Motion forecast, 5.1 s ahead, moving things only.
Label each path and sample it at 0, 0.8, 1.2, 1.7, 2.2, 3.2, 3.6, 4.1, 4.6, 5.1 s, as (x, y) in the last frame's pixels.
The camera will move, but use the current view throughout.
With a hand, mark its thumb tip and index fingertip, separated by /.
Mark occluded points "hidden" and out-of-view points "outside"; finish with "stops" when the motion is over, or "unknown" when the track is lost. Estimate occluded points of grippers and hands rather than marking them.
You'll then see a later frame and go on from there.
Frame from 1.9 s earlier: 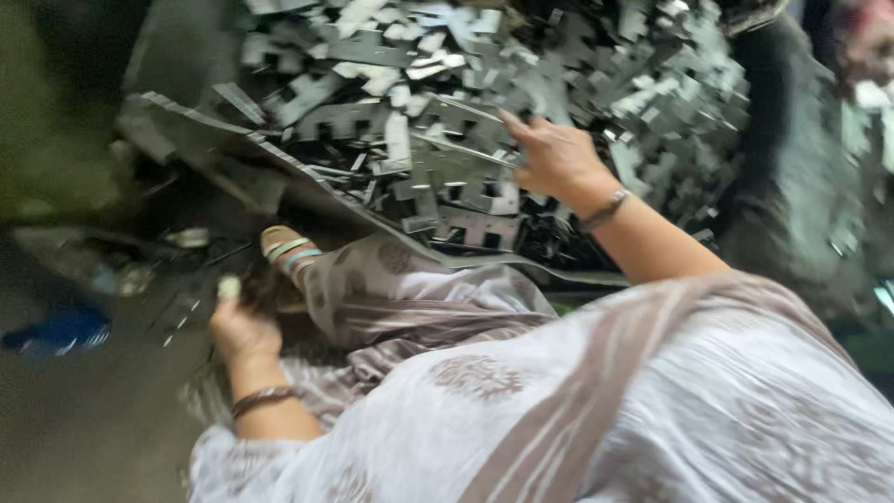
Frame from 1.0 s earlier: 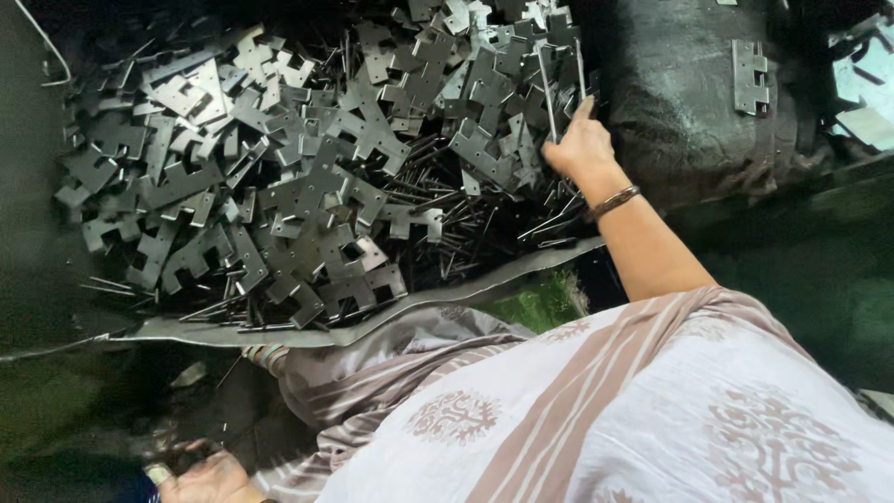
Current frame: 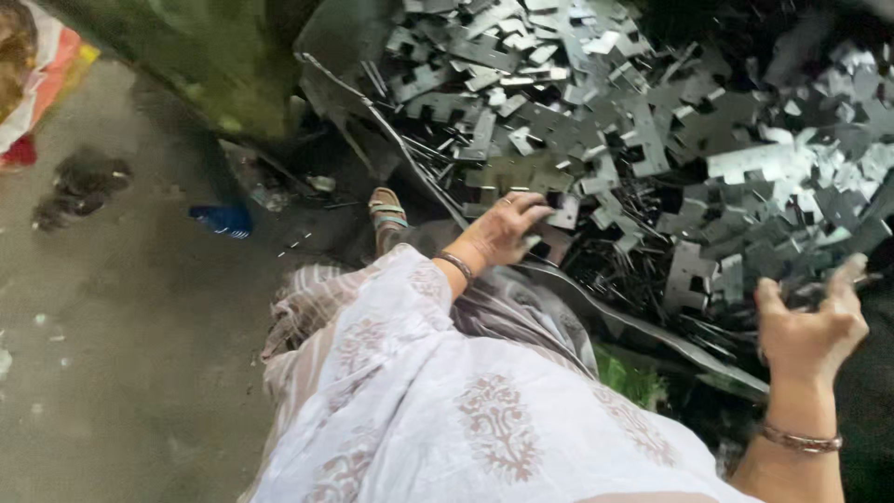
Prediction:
notched metal hinge leaf: hidden hidden (537, 210) (555, 209) (580, 208) (619, 208) (634, 250) (808, 286) outside outside
notched metal hinge leaf: hidden hidden (663, 270) (662, 281) (762, 300) (795, 293) (651, 253) (826, 291) outside outside
notched metal hinge leaf: hidden hidden hidden hidden hidden hidden hidden (641, 230) (765, 216) (671, 219)
left hand: (535, 240)/(551, 211) (542, 242)/(547, 210) (528, 235)/(536, 196) (531, 210)/(545, 206) (563, 209)/(566, 188) (586, 210)/(592, 198) (590, 205)/(626, 215) (581, 262)/(608, 237) (601, 192)/(612, 184) (605, 240)/(632, 204)
right hand: (745, 283)/(812, 255) (560, 207)/(555, 168) (785, 319)/(808, 304) (645, 296)/(665, 280) (758, 306)/(808, 294) (788, 317)/(804, 299) (623, 303)/(641, 257) outside (658, 239)/(654, 191) (817, 218)/(822, 203)

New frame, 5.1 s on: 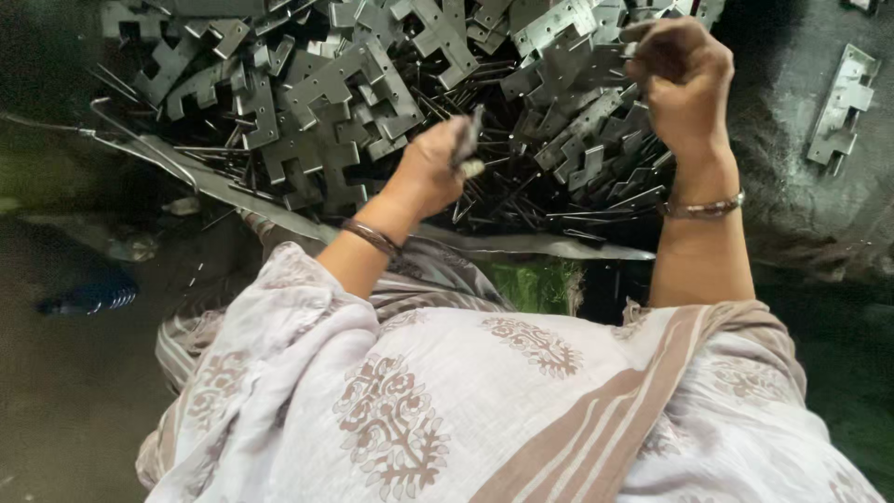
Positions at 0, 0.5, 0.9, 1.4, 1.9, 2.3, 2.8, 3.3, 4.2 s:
notched metal hinge leaf: (469, 140) (406, 147) (413, 172) (793, 90) (793, 90) (793, 90) (793, 90) (793, 90) hidden
notched metal hinge leaf: (615, 63) (651, 137) (431, 190) (806, 92) (806, 92) (806, 92) (806, 92) (806, 92) hidden
notched metal hinge leaf: hidden hidden hidden (318, 147) (312, 118) (448, 138) (273, 62) (422, 172) (783, 102)
notched metal hinge leaf: hidden hidden hidden hidden hidden hidden (503, 132) (509, 118) (796, 103)
left hand: (467, 166)/(474, 119) (455, 158)/(453, 135) (476, 151)/(456, 130) (389, 200)/(382, 182) (298, 104)/(312, 72) (451, 137)/(459, 127) (310, 63)/(307, 55) (397, 147)/(412, 122) (395, 173)/(399, 159)
right hand: (643, 64)/(639, 48) (653, 125)/(652, 84) (475, 201)/(454, 163) (766, 107)/(815, 52) (692, 77)/(742, 20) (559, 135)/(531, 112) (514, 129)/(505, 114) (501, 141)/(489, 95) (693, 116)/(725, 74)

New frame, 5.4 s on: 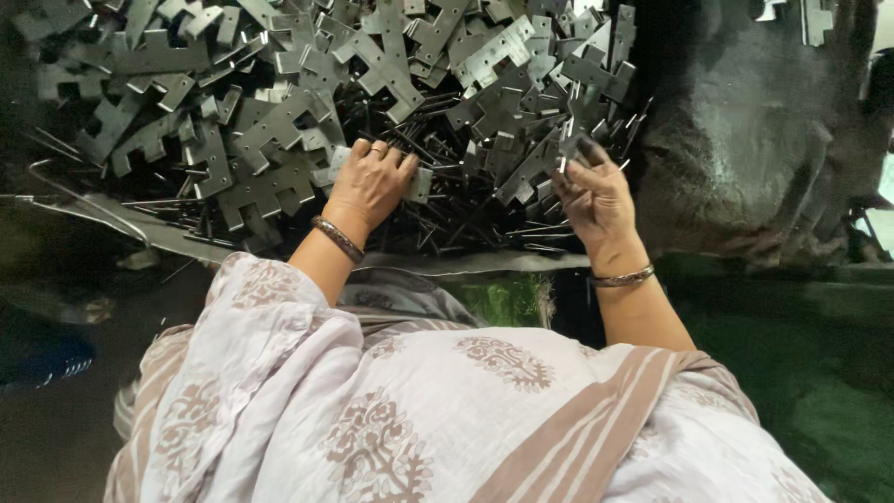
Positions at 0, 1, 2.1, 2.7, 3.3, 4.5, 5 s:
notched metal hinge leaf: (377, 175) (513, 129) (752, 99) hidden hidden hidden hidden
notched metal hinge leaf: (573, 140) (527, 123) (766, 102) hidden hidden hidden hidden
notched metal hinge leaf: hidden hidden (428, 153) (317, 120) (494, 150) (737, 105) (737, 105)
notched metal hinge leaf: hidden hidden (574, 112) (521, 150) (506, 144) (749, 109) (749, 109)
notched metal hinge leaf: hidden hidden hidden hidden hidden (344, 165) (282, 128)
notched metal hinge leaf: hidden hidden hidden hidden hidden (532, 129) (609, 121)
left hand: (396, 170)/(400, 165) (408, 198)/(377, 153) (434, 154)/(456, 101) (323, 96)/(334, 81) (486, 182)/(471, 135) (381, 146)/(372, 132) (315, 110)/(307, 102)
right hand: (568, 163)/(576, 131) (561, 152)/(555, 117) (584, 128)/(584, 96) (543, 176)/(533, 146) (546, 162)/(536, 133) (544, 125)/(548, 110) (630, 91)/(621, 97)

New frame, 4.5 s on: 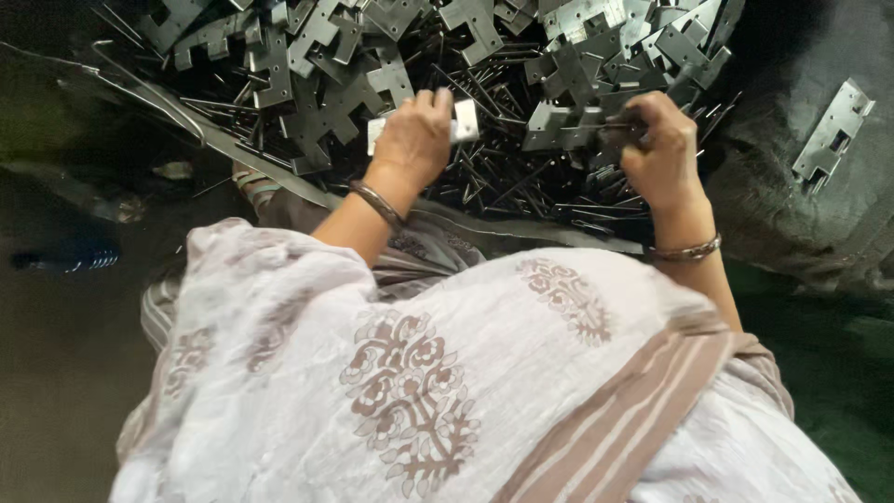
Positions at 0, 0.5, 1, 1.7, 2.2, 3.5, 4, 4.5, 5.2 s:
notched metal hinge leaf: (422, 129) (395, 70) (486, 169) (835, 143) (835, 143) (835, 143) hidden hidden hidden
notched metal hinge leaf: (615, 129) (693, 136) (499, 177) (847, 148) (847, 148) (847, 148) hidden hidden hidden
notched metal hinge leaf: hidden hidden hidden (421, 88) (403, 56) (531, 150) (668, 139) (831, 125) (831, 125)
notched metal hinge leaf: hidden (565, 145) (565, 145) (565, 145) (573, 124) (541, 148) (673, 140) (840, 130) (840, 130)
notched metal hinge leaf: hidden hidden hidden hidden hidden hidden (417, 146) (427, 62) (446, 155)
notched metal hinge leaf: hidden hidden hidden hidden hidden hidden hidden (556, 107) (622, 158)
left hand: (446, 122)/(440, 107) (398, 70)/(391, 62) (464, 132)/(488, 142) (428, 134)/(433, 130) (382, 83)/(356, 16) (490, 184)/(476, 135) (375, 153)/(380, 139) (356, 117)/outside (448, 155)/(450, 145)
right hand: (617, 131)/(626, 116) (714, 112)/(703, 116) (496, 209)/(481, 143) (751, 135)/(793, 95) (570, 146)/(562, 107) (529, 182)/(532, 134) (753, 169)/(790, 110) (552, 127)/(592, 79) (625, 158)/(631, 153)

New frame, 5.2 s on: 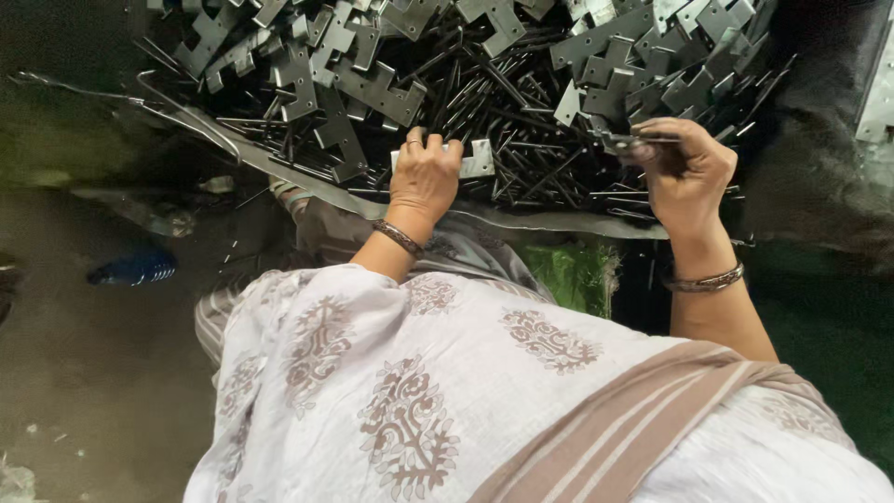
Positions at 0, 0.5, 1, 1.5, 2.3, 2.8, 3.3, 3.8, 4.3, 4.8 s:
notched metal hinge leaf: (444, 159) (305, 120) (327, 144) (381, 151) (433, 189) (665, 151) (869, 118) (869, 118) (869, 118) hidden
notched metal hinge leaf: (636, 140) (575, 98) (536, 115) (503, 136) (451, 191) (676, 155) (881, 121) (881, 121) (881, 121) hidden
notched metal hinge leaf: hidden hidden hidden hidden hidden (345, 130) (321, 121) (362, 96) (336, 112) (499, 130)
notched metal hinge leaf: hidden hidden hidden hidden hidden hidden (645, 111) (611, 117) (607, 101) (521, 122)
left hand: (448, 158)/(448, 148) (321, 103)/(319, 82) (395, 123)/(365, 108) (424, 136)/(415, 97) (446, 158)/(458, 153) (340, 161)/(376, 142) (338, 115)/(331, 111) (359, 130)/(353, 101) (359, 87)/(363, 67) (488, 158)/(471, 116)
right hand: (632, 143)/(639, 137) (569, 138)/(574, 89) (558, 143)/(558, 95) (511, 144)/(511, 122) (465, 191)/(448, 143) outside (627, 125)/(645, 101) (612, 121)/(603, 106) (599, 120)/(615, 71) (541, 133)/(534, 91)

